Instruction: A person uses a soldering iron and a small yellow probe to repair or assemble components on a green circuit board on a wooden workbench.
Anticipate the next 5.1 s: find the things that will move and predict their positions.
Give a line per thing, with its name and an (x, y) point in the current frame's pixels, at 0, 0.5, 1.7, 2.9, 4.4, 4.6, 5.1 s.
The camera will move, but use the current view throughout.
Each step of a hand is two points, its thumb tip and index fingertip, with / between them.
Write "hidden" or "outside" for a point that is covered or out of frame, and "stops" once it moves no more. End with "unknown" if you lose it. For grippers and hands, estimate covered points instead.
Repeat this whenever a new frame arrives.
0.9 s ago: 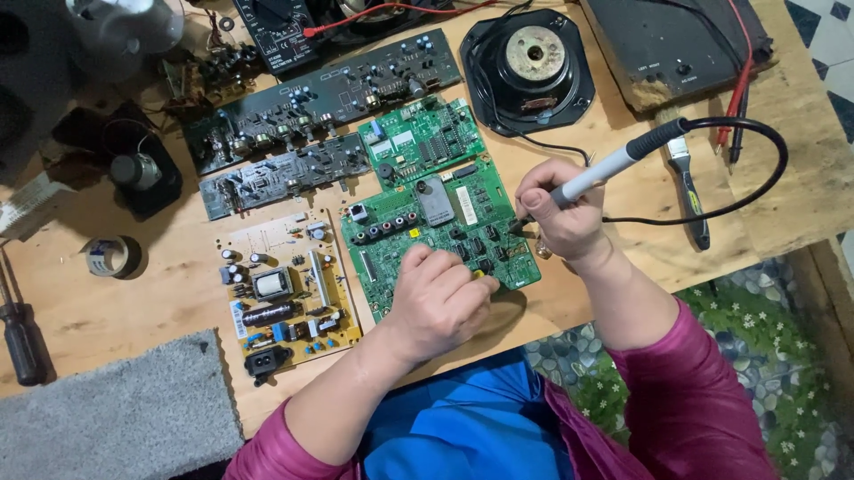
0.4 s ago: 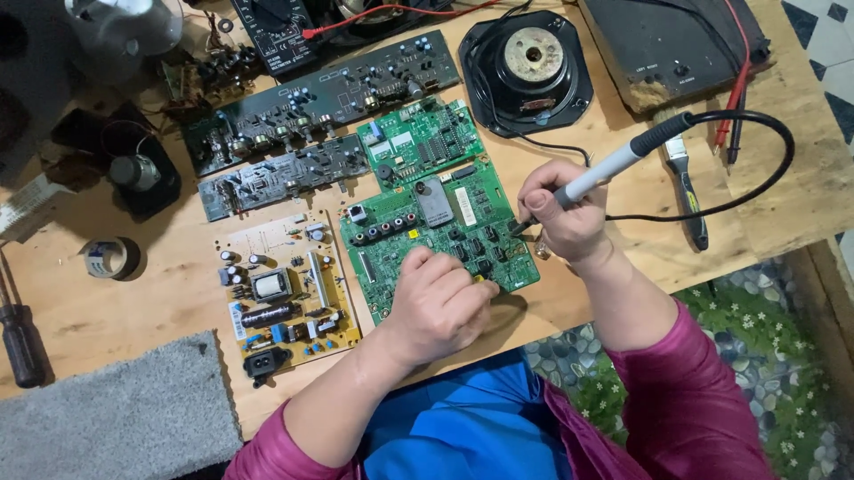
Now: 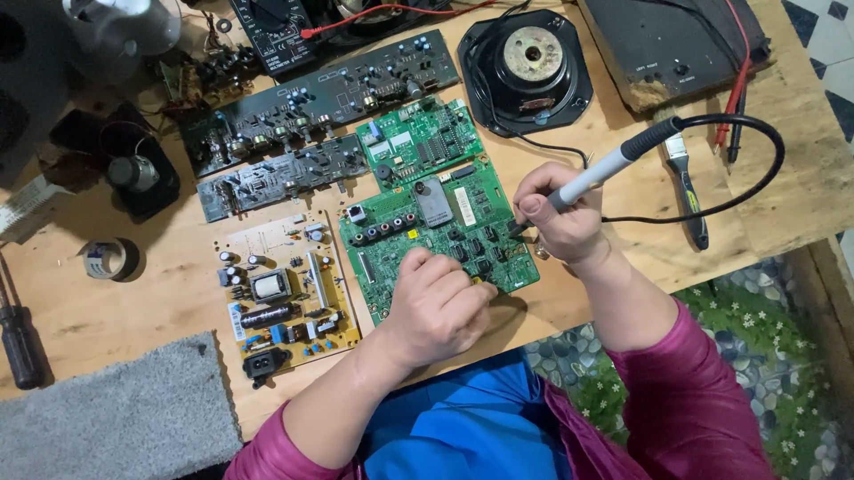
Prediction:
grey soldering iron with black cord: (599, 172) (600, 168) (591, 171) (595, 170) (586, 175) (581, 178) (591, 174)
left hand: (483, 293)/(485, 294) (489, 297)/(492, 296) (496, 300)/(499, 296) (492, 305)/(498, 303) (499, 301)/(501, 293) (500, 301)/(499, 295) (488, 302)/(494, 301)
right hand: (519, 189)/(512, 201) (519, 191)/(513, 200) (509, 195)/(510, 209) (515, 196)/(513, 209) (506, 198)/(513, 209) stops

